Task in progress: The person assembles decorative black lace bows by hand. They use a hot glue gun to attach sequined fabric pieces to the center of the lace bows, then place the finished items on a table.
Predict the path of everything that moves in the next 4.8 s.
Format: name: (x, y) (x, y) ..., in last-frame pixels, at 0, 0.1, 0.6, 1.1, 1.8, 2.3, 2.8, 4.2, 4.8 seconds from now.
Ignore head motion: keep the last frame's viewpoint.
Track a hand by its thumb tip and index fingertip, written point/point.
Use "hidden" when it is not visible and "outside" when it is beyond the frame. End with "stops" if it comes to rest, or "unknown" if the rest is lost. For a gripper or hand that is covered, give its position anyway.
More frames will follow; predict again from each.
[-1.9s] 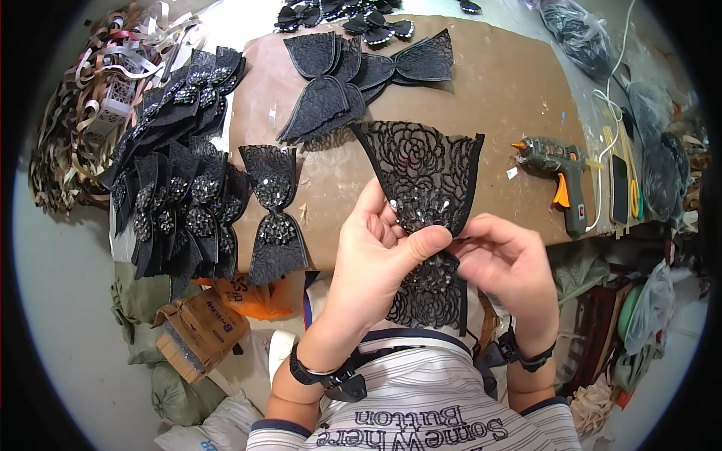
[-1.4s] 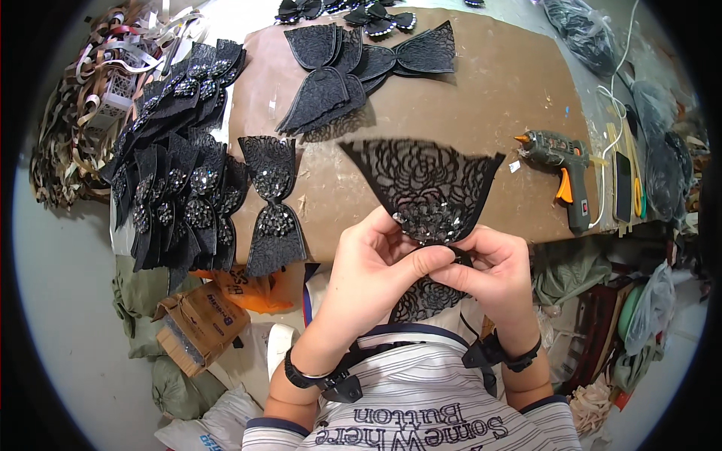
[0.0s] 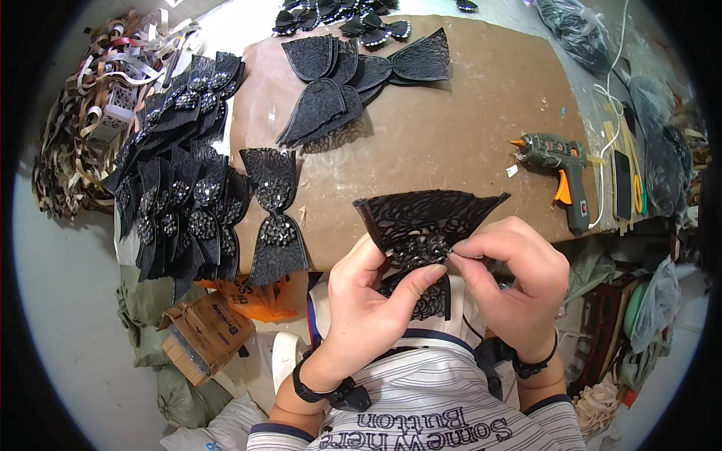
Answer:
black lace bow with sequined center: (420, 264) (421, 264) (419, 253) (420, 250) (421, 257) (428, 267) (435, 280) (431, 257) (423, 276)
left hand: (438, 270)/(428, 230) (438, 270)/(429, 230) (439, 258)/(429, 217) (439, 254)/(430, 211) (441, 263)/(435, 220) (441, 275)/(438, 225) (456, 285)/(445, 233) (443, 278)/(434, 273) (432, 294)/(417, 282)
right hand: (461, 258)/(465, 246) (464, 260)/(464, 246) (494, 242)/(496, 221) (487, 220)/(474, 202) (478, 218)/(474, 175) (478, 243)/(472, 198) (457, 260)/(464, 250) (439, 243)/(432, 208) (433, 265)/(429, 245)

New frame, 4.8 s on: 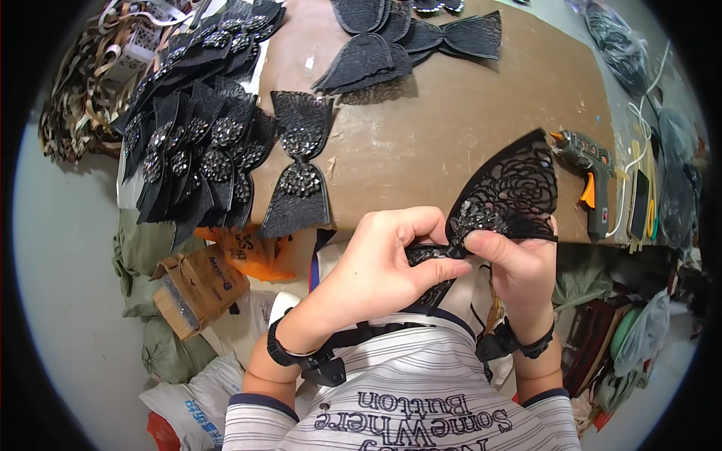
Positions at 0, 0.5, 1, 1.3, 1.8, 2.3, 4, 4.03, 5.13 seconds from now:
black lace bow with sequined center: (455, 248) (393, 225) (295, 166) (286, 156) stops
hot glue gun: (587, 158) (587, 158) (587, 158) (587, 158) (587, 158) (576, 162) (544, 184) (544, 182) (545, 242)
black lace bow: (361, 34) (361, 34) (361, 34) (361, 34) (428, 52) (496, 126) (474, 142) stops
black lace bow: hidden hidden hidden hidden hidden (504, 131) (495, 194) stops
left hand: (463, 268)/(449, 253) (387, 251)/(384, 239) (291, 179)/(272, 163) (303, 160)/(281, 126) (418, 82)/(394, 65) (456, 149)/(454, 130) (451, 215)/(453, 179) (451, 214)/(453, 179) (441, 210)/(446, 195)
right hand: (472, 237)/(473, 215) (403, 205)/(403, 195) (382, 101)/(388, 85) (415, 58)/(422, 90) (481, 105)/(473, 102) (580, 198)/(588, 189) (542, 238)/(548, 222) (544, 237)/(550, 220) (537, 291)/(539, 274)

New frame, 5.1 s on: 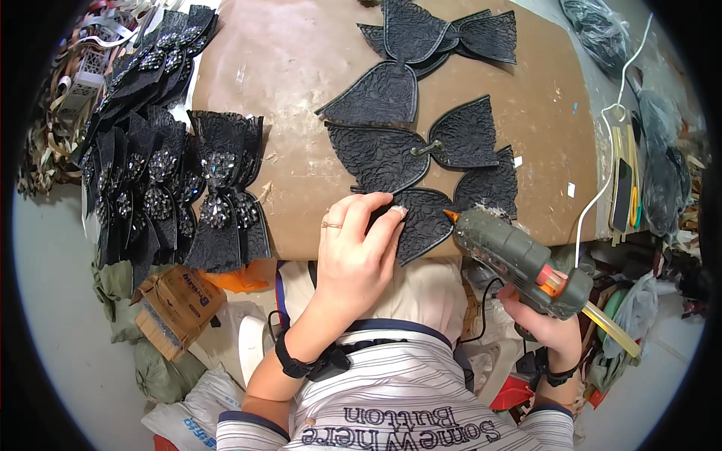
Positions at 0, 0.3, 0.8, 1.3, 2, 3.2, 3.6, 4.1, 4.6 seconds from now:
hot glue gun: (516, 257) (523, 254) (541, 245) (572, 153) stops
small black sequined bow: outside outside outside outside outside (429, 157) stops
left hand: (395, 228)/(399, 212) (392, 228)/(399, 212) (390, 227)/(398, 213) (387, 214)/(391, 201) (388, 221)/(389, 207) (413, 165)/(391, 141) (408, 160)/(391, 153) (404, 156)/(391, 161) (401, 162)/(399, 146)
right hand: (508, 306)/(510, 288) (515, 299)/(520, 288) (534, 292)/(540, 271) (610, 142)/(618, 147) (446, 4)/(434, 1) (460, 162)/(463, 141) (450, 148)/(466, 135) (447, 149)/(465, 142) (435, 12)/(429, 10)

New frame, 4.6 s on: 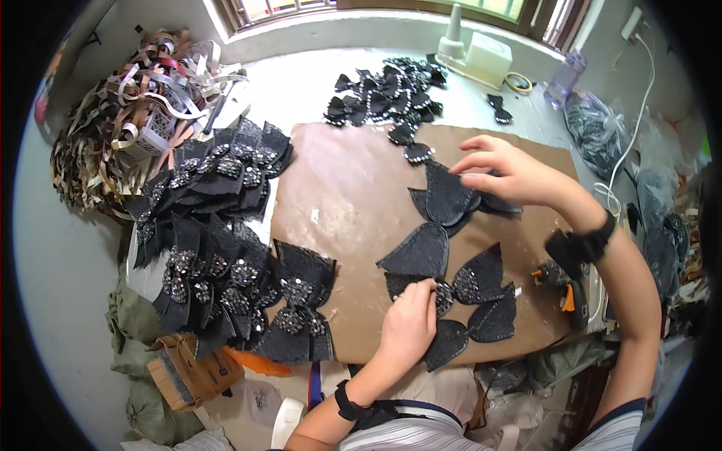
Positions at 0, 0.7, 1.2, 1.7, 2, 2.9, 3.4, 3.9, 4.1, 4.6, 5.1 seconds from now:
black lace bow: (468, 330) (468, 330) (468, 330) (468, 330) (468, 330) (488, 383) (481, 396) (467, 402) (458, 402) (452, 391) (444, 394)
small black sequined bow: (411, 143) (499, 213) (479, 366) (466, 329) (467, 329) (490, 383) (482, 396) (467, 403) (458, 403) (450, 391) (438, 391)
left hand: (432, 297)/(431, 286) (440, 307)/(437, 289) (457, 385)/(456, 362) (452, 340)/(438, 324) (447, 338)/(442, 319) (478, 394)/(475, 375) (470, 411)/(462, 400) (463, 417)/(459, 407) (455, 410)/(451, 405) (451, 395)/(441, 394) (430, 393)/(430, 382)
right hand: (466, 189)/(461, 179) (539, 210)/(518, 223) (497, 368)/(506, 347) (484, 326)/(493, 309) (483, 326)/(492, 318) (491, 397)/(497, 370) (489, 387)/(496, 371) (480, 390)/(485, 379) (470, 388)/(473, 373) (452, 388)/(463, 379) (443, 406)/(442, 378)

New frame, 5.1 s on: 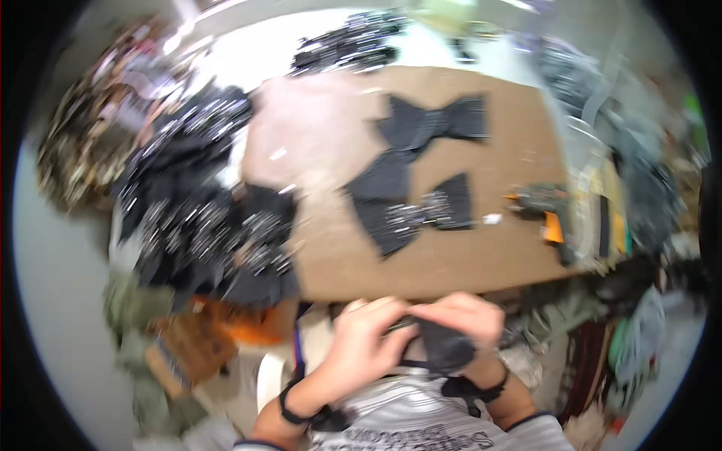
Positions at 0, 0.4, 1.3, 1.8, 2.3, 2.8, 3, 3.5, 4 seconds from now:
black lace bow: (420, 213) (420, 213) (420, 213) (420, 213) (420, 213) (420, 213) (420, 213) (413, 213) (447, 287)
black lace bow: (420, 327) (395, 328) (431, 323) (385, 322) (336, 309) (248, 244) stops
small black sequined bow: (420, 213) (420, 213) (420, 213) (420, 213) (420, 213) (420, 213) (420, 213) (419, 213) (447, 287)
small black sequined bow: (412, 322) (389, 331) (431, 323) (385, 322) (336, 309) (248, 244) stops
left hand: (406, 331)/(404, 317) (390, 329)/(393, 319) (428, 335)/(416, 326) (391, 337)/(379, 332) (346, 321)/(341, 313) (241, 257)/(220, 236) (313, 243)/(315, 215) (400, 218)/(408, 201) (435, 292)/(441, 241)
right hand: (422, 343)/(415, 308) (420, 329)/(416, 307) (431, 312)/(434, 299) (410, 299)/(396, 288) (346, 301)/(348, 285) (366, 284)/(364, 272) (439, 281)/(430, 276) (460, 260)/(446, 243) (457, 289)/(454, 256)

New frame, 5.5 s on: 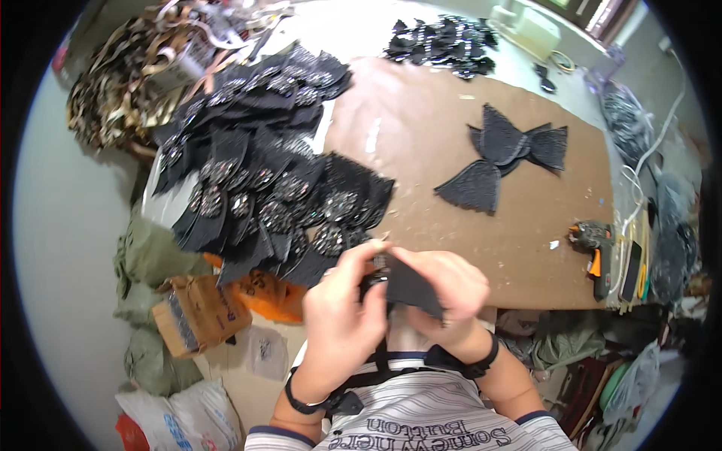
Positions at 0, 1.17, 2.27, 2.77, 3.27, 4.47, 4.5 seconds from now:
hot glue gun: (594, 239) (587, 253) (585, 268) (593, 272) (627, 288) (557, 260) (557, 258)
black lace bow: (386, 276) (314, 215) stops
small black sequined bow: (381, 271) (314, 215) stops
black lace bow: (493, 163) (508, 154) (466, 179) (497, 147) (513, 255) (505, 226) (505, 226)
black lace bow: (528, 144) (511, 154) (462, 188) (458, 113) stops
black lace bow: hidden (534, 152) (488, 228) (512, 147) (514, 274) stops
left hand: (379, 283)/(377, 244) (492, 169)/(487, 158) (467, 208)/(468, 194) (472, 162)/(476, 146) (492, 255)/(494, 243) (478, 280)/(480, 244) (478, 280)/(480, 244)
right hand: (397, 287)/(402, 250) (585, 274)/(595, 257) (567, 308)/(567, 283) (572, 305)/(576, 283) (602, 326)/(604, 299) (552, 305)/(556, 292) (553, 303)/(558, 290)

